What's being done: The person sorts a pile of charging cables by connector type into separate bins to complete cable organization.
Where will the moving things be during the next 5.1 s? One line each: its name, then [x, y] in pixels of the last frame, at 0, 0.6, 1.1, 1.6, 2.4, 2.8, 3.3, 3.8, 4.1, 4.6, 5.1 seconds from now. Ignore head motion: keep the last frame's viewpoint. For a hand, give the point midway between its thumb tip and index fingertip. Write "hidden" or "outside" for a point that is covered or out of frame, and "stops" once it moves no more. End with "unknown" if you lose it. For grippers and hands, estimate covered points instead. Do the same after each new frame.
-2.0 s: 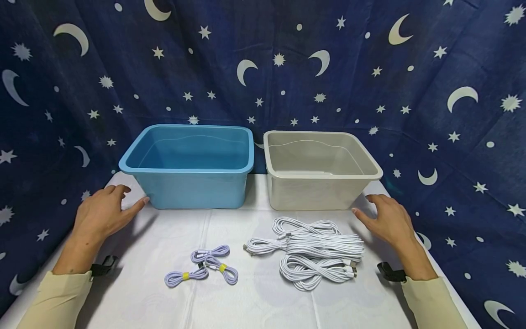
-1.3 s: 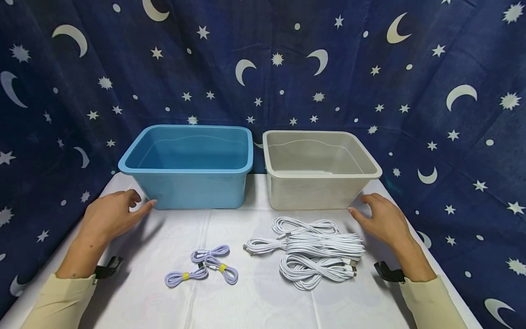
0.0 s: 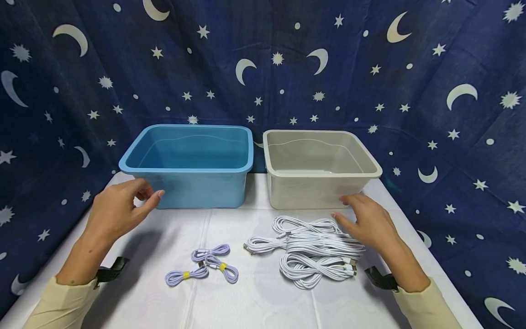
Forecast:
left hand: [156, 197] [149, 180] [152, 177] [153, 176] [151, 173] stops
right hand: [341, 208] [324, 215] [310, 218] [296, 222] [273, 234] [261, 240] [244, 250] [237, 258] [231, 265] [225, 272] [224, 271]

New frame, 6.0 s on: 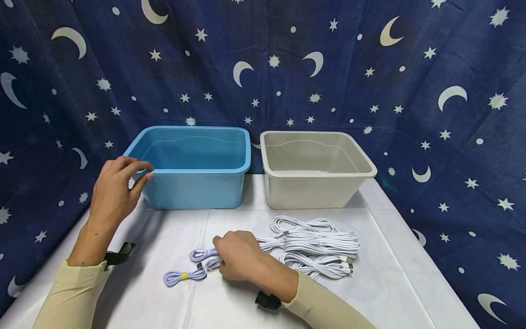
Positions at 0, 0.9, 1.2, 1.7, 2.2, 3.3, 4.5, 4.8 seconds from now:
coiled lavender cable with yellow tie: [220, 261] [219, 229] [218, 220] [213, 204] [214, 186] [220, 163] hidden hidden
right hand: [227, 260] [223, 231] [220, 221] [216, 205] [216, 185] [223, 162] [226, 168] [226, 172]

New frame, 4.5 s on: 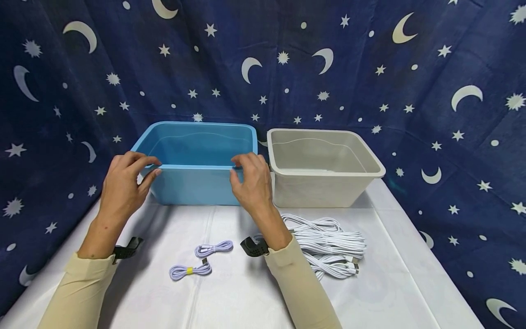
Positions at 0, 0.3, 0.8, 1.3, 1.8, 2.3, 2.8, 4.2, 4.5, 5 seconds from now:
coiled lavender cable: [214, 249] [214, 249] [214, 249] [214, 249] [214, 249] [214, 249] [213, 249] [211, 241] [208, 237] [207, 233]
right hand: [233, 165] [233, 169] [228, 179] [217, 205] [213, 223] [217, 240] [226, 250] [221, 240] [216, 233] [210, 227]

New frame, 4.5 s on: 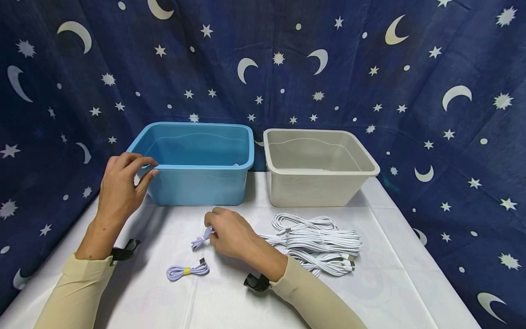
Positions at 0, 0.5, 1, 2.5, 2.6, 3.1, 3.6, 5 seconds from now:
coiled lavender cable: [205, 236] [205, 232] [209, 222] [217, 180] [219, 178] [227, 164] [234, 157] [236, 160]
right hand: [213, 233] [207, 227] [208, 218] [221, 176] [223, 172] [230, 158] [239, 150] [237, 158]

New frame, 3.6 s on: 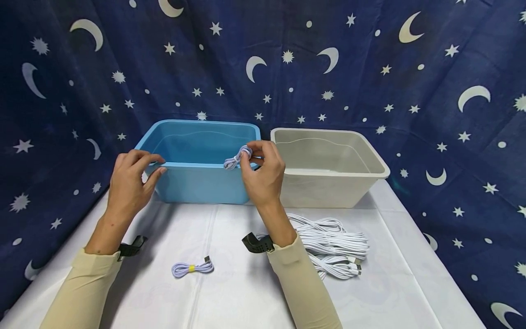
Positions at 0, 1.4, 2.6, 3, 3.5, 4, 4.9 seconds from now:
right hand: [246, 149] [244, 157] [229, 170] [214, 190] [201, 218] [192, 242] [197, 269]

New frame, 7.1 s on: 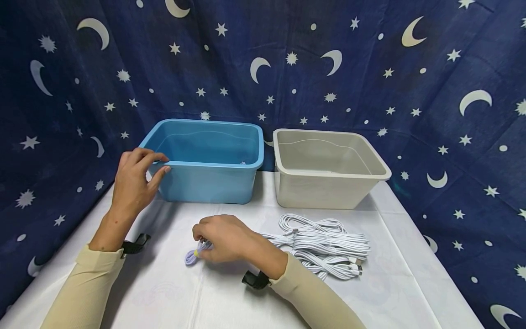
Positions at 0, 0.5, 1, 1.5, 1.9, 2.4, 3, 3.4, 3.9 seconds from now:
coiled lavender cable with yellow tie: [196, 252] [204, 250] [202, 242] [202, 208] [210, 186] [221, 162] [223, 158] [222, 160] hidden
right hand: [201, 249] [201, 242] [200, 234] [205, 205] [214, 182] [225, 160] [225, 155] [224, 158] [223, 159]

